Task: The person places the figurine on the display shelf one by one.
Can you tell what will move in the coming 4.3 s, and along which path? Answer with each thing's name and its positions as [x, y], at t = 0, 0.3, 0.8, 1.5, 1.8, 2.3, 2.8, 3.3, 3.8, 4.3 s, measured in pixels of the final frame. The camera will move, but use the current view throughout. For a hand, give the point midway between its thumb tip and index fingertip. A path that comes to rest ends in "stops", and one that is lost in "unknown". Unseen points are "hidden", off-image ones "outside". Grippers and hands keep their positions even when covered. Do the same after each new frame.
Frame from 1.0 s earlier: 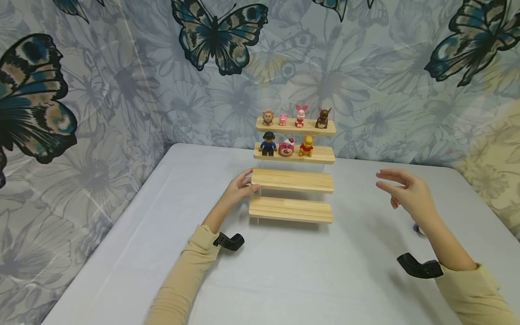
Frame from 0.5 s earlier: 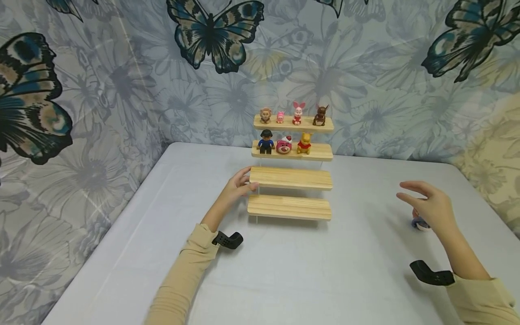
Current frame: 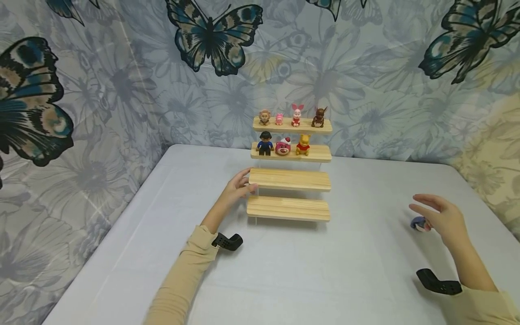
small blue and white figurine: [421, 224] [421, 224] [419, 225] [418, 224] [418, 224] [416, 222] [406, 213] [397, 197] [379, 182] [363, 172]
right hand: [420, 202] [426, 209] [425, 219] [429, 220] [430, 217] [429, 216] [421, 207] [411, 192] [391, 177] [375, 164]

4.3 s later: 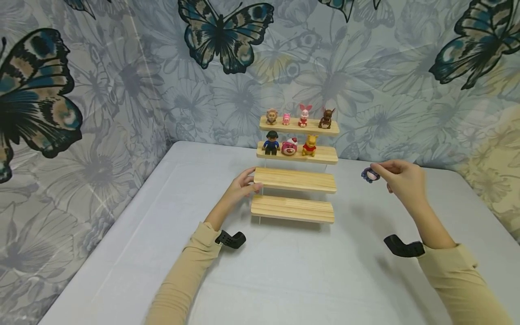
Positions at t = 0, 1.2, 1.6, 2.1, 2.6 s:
small blue and white figurine: [371, 175] [332, 154] [329, 152] stops
right hand: [383, 167] [341, 143] [337, 141] [333, 140] [333, 141]

